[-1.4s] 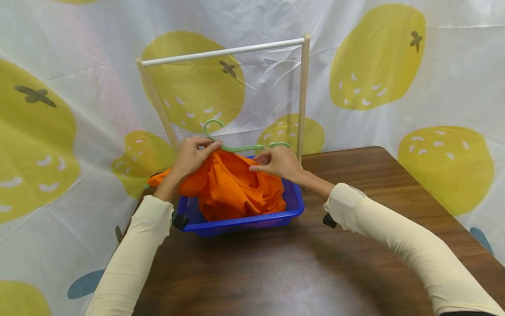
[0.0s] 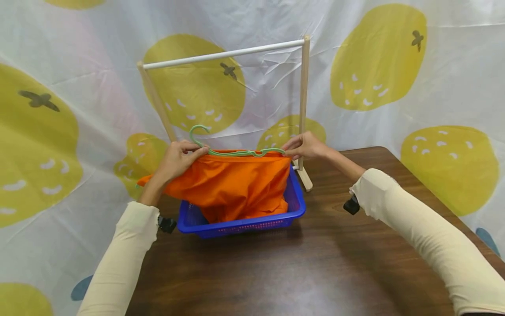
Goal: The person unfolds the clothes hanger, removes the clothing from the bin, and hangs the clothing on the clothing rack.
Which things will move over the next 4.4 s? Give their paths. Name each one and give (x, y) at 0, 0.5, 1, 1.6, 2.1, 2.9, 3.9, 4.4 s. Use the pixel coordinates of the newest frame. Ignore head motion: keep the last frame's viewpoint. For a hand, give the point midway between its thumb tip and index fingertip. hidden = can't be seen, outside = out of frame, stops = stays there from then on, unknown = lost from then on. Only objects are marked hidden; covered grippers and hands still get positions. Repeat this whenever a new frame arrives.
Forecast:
orange T-shirt: (233, 184) (232, 185) (232, 186) (232, 185) (232, 185) (234, 183) (233, 177) (228, 166)
green clothes hanger: (206, 148) (208, 149) (213, 150) (208, 150) (220, 148) (223, 143) (230, 136) (222, 114)
left hand: (213, 152) (216, 151) (221, 151) (216, 152) (227, 151) (232, 146) (197, 160) (189, 141)
right hand: (285, 152) (277, 146) (264, 154) (262, 153) (243, 155) (242, 151) (248, 141) (250, 118)

